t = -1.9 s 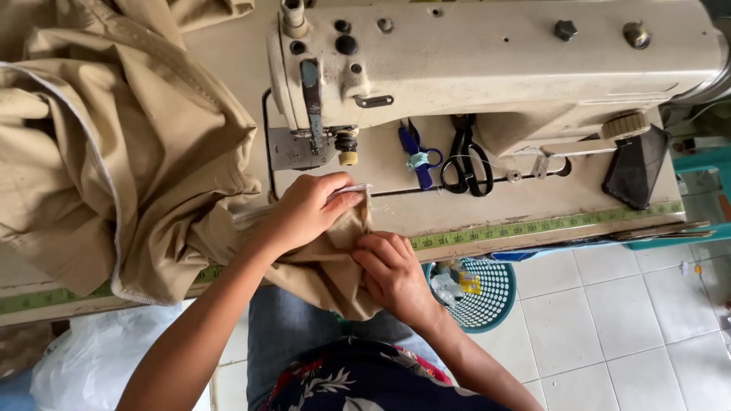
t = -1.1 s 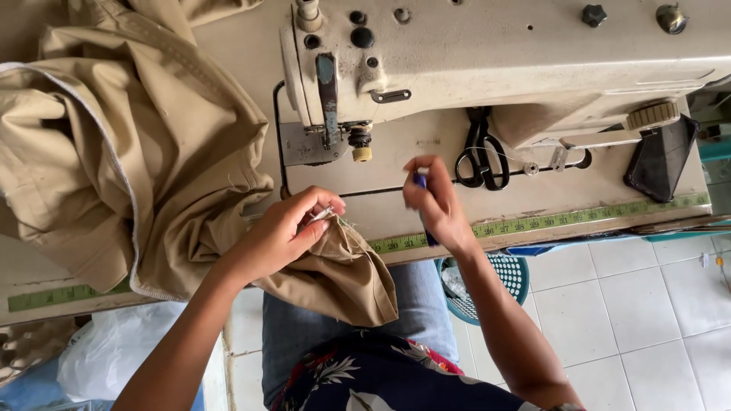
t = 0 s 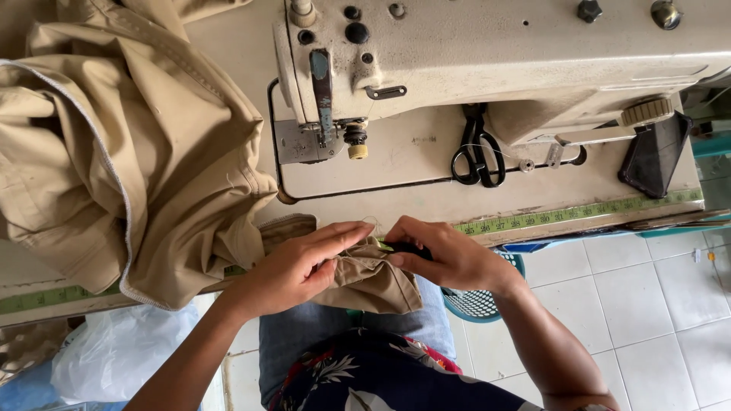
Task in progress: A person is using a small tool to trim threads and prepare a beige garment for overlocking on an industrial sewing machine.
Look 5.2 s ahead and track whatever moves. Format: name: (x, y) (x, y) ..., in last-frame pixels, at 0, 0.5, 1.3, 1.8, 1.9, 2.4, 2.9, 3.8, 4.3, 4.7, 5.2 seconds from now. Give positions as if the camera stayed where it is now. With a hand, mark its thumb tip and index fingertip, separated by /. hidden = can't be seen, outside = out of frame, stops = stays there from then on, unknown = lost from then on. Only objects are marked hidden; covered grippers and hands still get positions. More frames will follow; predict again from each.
beige garment: (162, 167) (146, 178) (148, 178) (143, 188) (140, 190) (150, 188) (148, 189) (135, 149) (91, 157) (97, 161) (98, 162)
blue thread snips: (411, 250) (389, 260) (380, 260) (376, 277) (372, 283) (385, 275) (440, 199) stops
left hand: (333, 267)/(371, 234) (327, 270)/(363, 227) (328, 262)/(344, 207) (321, 255)/(335, 228) (322, 253)/(336, 226) (335, 246)/(349, 221) (360, 234)/(383, 219) (261, 186)/(247, 154) (321, 269)/(283, 238) (289, 263)/(285, 224) (291, 234)/(286, 215)
right hand: (392, 261)/(391, 250) (361, 276)/(363, 255) (352, 275)/(357, 254) (352, 297)/(354, 275) (347, 305)/(348, 282) (360, 287)/(358, 272) (413, 228)/(420, 169) (434, 270)/(427, 250) (318, 215)/(319, 196) (327, 217)/(329, 205) (323, 223)/(327, 230)

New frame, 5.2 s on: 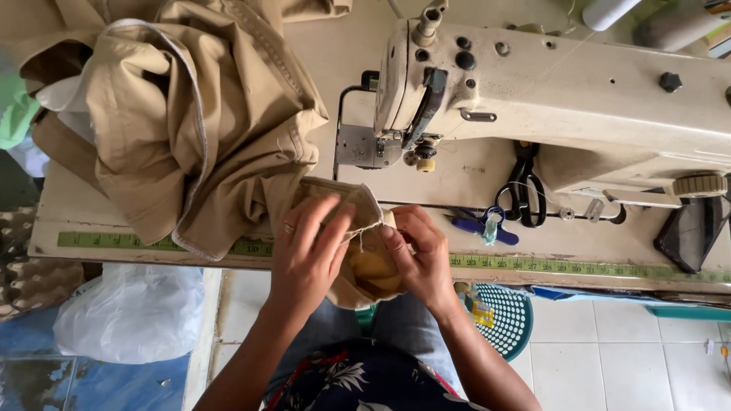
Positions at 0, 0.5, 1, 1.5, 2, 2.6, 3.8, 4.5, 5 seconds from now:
beige garment: (223, 128) (219, 129) (167, 134) (166, 132) (172, 133) (177, 132) (195, 151) (188, 154) (193, 165)
left hand: (350, 230)/(352, 211) (336, 237)/(337, 216) (342, 275)/(347, 253) (366, 290)/(367, 265) (365, 275)/(341, 292) (359, 301)/(352, 275) (353, 293)/(349, 302) (350, 301)/(346, 286) (333, 316)/(343, 307)
right hand: (382, 226)/(383, 234) (394, 245)/(393, 252) (387, 247)/(380, 244) (383, 284)/(382, 281) (396, 264)/(391, 252) (381, 292)/(375, 266) (390, 293)/(381, 297) (385, 295)/(393, 307) (388, 311)/(391, 319)

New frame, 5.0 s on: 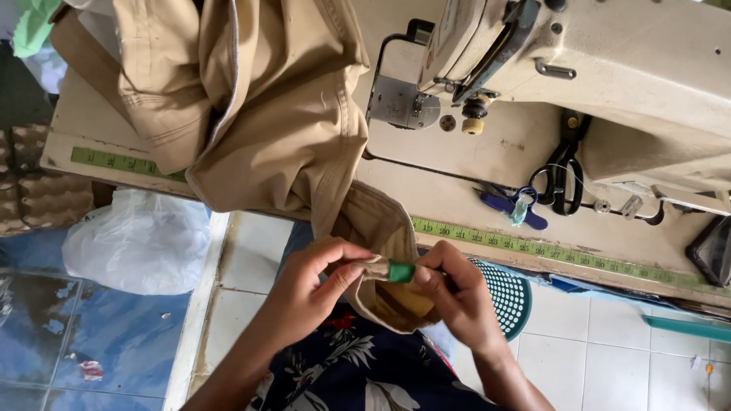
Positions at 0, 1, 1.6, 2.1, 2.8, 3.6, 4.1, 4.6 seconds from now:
beige garment: (249, 71) (253, 84) (252, 78) (257, 74) (251, 74) (249, 68) (246, 59) (251, 56)
left hand: (363, 268)/(372, 261) (405, 275)/(399, 258) (387, 281)/(390, 266) (371, 260)/(376, 252) (353, 243)/(373, 243) (351, 258)/(337, 263) (323, 207)/(316, 198) (339, 158)/(331, 158)
right hand: (420, 271)/(419, 280) (406, 269)/(413, 285) (412, 310)/(416, 259) (428, 275)/(431, 241) (503, 305)/(507, 289) (406, 259)/(406, 257) (378, 311)/(388, 260) (337, 228)/(336, 224)

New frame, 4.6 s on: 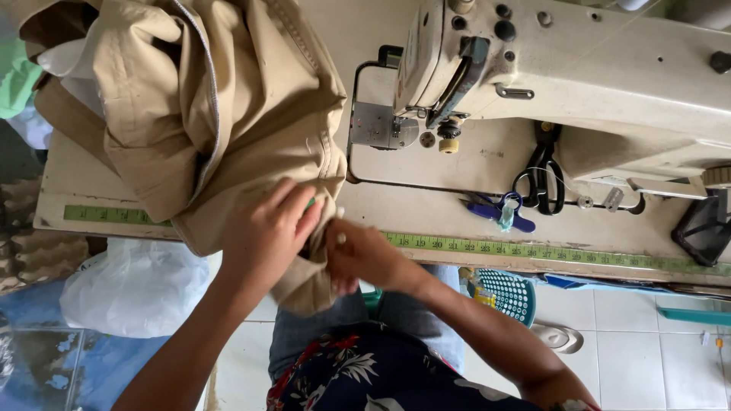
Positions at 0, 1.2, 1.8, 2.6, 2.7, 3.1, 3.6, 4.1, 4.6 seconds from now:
beige garment: (226, 108) (224, 81) (210, 72) (226, 80) (218, 80) (229, 70) stops
left hand: (320, 194)/(312, 195) (359, 161)/(351, 165) (350, 130)/(349, 130) (375, 162)/(372, 161) (370, 165)/(370, 160) (394, 183)/(394, 182) (391, 168)/(389, 170) (393, 165)/(391, 168) (394, 166)/(396, 168)
right hand: (328, 258)/(326, 254) (477, 154)/(473, 147) (350, 88)/(351, 93) (407, 115)/(413, 117) (420, 122)/(426, 125) (439, 157)/(444, 160) (446, 146)/(455, 153) (451, 149)/(463, 158) (628, 166)/(637, 166)

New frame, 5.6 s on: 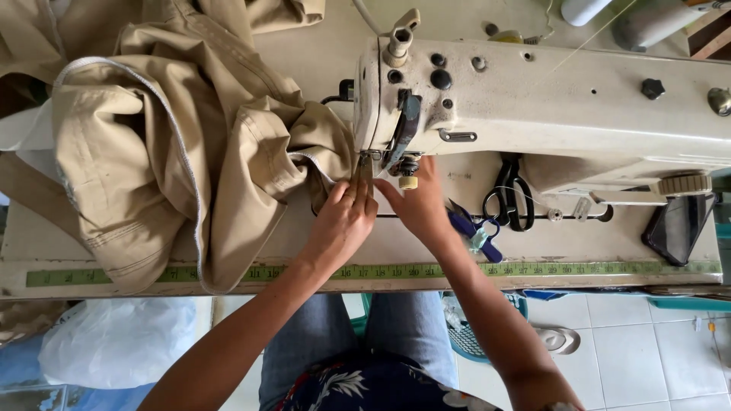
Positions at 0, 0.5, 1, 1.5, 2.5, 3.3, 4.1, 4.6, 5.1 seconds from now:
beige garment: (196, 139) (192, 142) (199, 144) (202, 150) (202, 150) (202, 150) (184, 156) (190, 154) (183, 153)
blue thread snips: (475, 233) (475, 233) (475, 233) (475, 233) (406, 297) (442, 222) (463, 236) stops
left hand: (367, 201)/(367, 201) (365, 209)/(369, 205) (374, 229)/(366, 203) (416, 279)/(407, 281) (377, 246)/(383, 241) (380, 310)/(381, 311) (355, 169)/(358, 171) (358, 167)/(357, 174) (350, 163)/(351, 166)
right hand: (379, 183)/(393, 155) (425, 188)/(429, 176) (389, 227)/(389, 235) (414, 285)/(419, 293) (410, 271)/(381, 263) (424, 218)/(435, 201) (617, 277)/(620, 237) unknown

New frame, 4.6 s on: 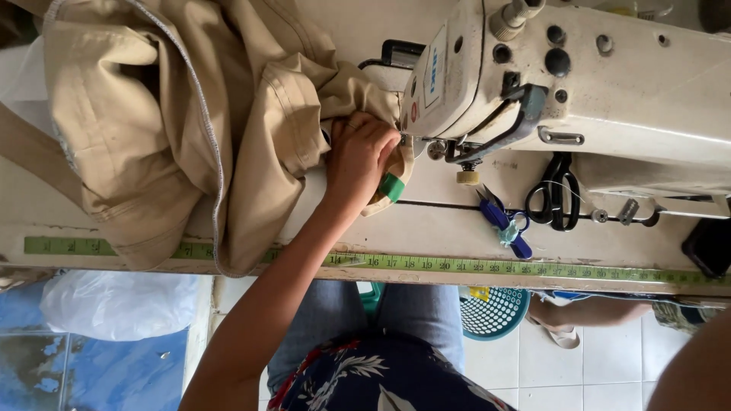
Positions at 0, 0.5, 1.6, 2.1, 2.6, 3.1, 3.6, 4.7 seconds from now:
beige garment: (212, 110) (204, 108) (199, 103) (199, 105) (202, 101) (204, 97) (216, 102) (216, 96)
left hand: (397, 139)/(395, 146) (388, 133)/(390, 137) (387, 132)/(388, 132) (392, 130)/(392, 131) (392, 127)/(391, 130) (377, 143)/(390, 138) (406, 176)/(410, 155) (398, 171)/(398, 153)

